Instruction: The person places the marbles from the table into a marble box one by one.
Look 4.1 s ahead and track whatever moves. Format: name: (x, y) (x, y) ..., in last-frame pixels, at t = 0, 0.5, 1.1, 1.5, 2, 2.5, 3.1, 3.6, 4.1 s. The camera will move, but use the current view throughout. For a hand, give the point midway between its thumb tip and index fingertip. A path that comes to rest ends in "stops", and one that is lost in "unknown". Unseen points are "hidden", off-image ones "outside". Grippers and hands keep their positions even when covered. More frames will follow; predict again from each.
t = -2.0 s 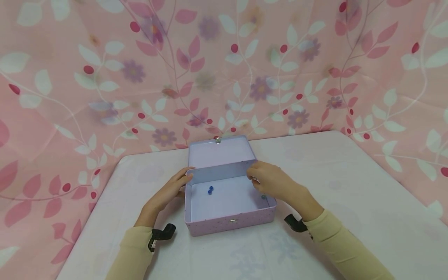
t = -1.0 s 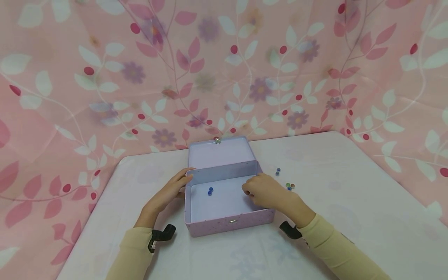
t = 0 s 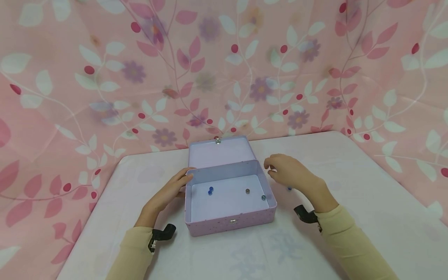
right hand: (267, 172) (279, 176) (288, 184) (288, 184) (287, 182) (283, 181) (280, 182) (277, 181) (276, 179)

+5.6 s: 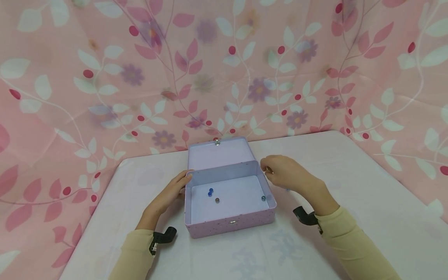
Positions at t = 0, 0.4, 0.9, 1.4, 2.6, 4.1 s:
green glass marble: (267, 171) (257, 176) (248, 191) (247, 196) (216, 194) (216, 194)
right hand: (264, 173) (254, 180) (248, 196) (250, 200) (251, 182) (288, 185)

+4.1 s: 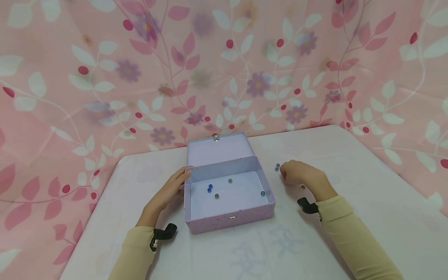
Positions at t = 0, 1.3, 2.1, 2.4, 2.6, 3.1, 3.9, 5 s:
blue glass marble: hidden hidden (275, 167) (270, 167) (268, 169) (265, 167) (248, 186) (248, 194)
right hand: (287, 181) (282, 179) (273, 172) (269, 171) (266, 173) (262, 171) (247, 189) (249, 196)

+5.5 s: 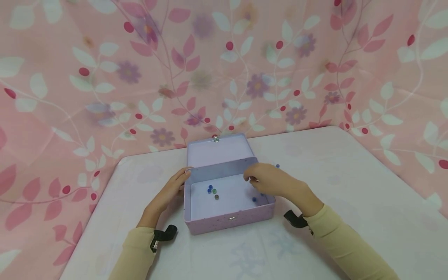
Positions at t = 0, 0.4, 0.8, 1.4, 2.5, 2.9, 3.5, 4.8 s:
amber glass marble: (302, 187) (302, 187) (302, 187) (302, 187) hidden hidden (286, 165) (251, 179)
right hand: (248, 183) (262, 168) (278, 174) (302, 185) (298, 185) (293, 179) (286, 170) (247, 185)

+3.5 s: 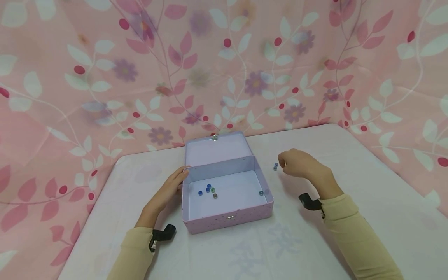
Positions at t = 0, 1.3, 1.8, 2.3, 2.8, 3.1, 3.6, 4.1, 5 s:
amber glass marble: (284, 164) (249, 178) (244, 191) (244, 193) (214, 191) stops
right hand: (285, 168) (246, 184) (243, 193) (246, 196) (241, 191) (243, 174) (259, 160) (259, 172) (257, 175)

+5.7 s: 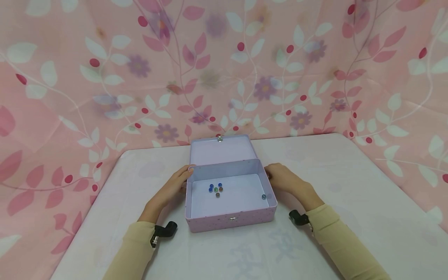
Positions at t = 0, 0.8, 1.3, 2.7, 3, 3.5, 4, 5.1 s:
gray-blue glass marble: hidden (273, 162) (261, 168) (248, 194) stops
right hand: (262, 179) (269, 166) (256, 171) (248, 196) (245, 193) (249, 181) (257, 170) (262, 178)

